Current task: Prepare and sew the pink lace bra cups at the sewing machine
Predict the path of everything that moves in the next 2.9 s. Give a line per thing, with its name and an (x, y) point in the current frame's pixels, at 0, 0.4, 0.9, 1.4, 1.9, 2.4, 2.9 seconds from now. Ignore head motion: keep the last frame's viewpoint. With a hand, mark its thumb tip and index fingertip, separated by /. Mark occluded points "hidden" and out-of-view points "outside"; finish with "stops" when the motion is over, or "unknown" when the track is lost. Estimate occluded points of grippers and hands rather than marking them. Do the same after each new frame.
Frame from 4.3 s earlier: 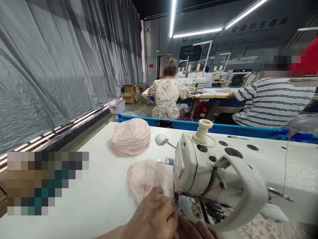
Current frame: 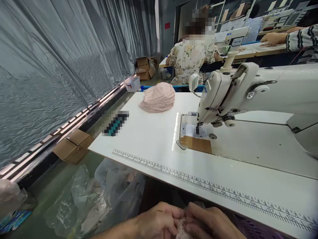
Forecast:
pink lace bra cup: (182, 228) (182, 222) (180, 229) (182, 232) (178, 236) stops
left hand: outside/(201, 235) outside/(188, 236) outside/(190, 238) outside/(179, 235) (176, 234)/(178, 238) outside outside/(167, 235)

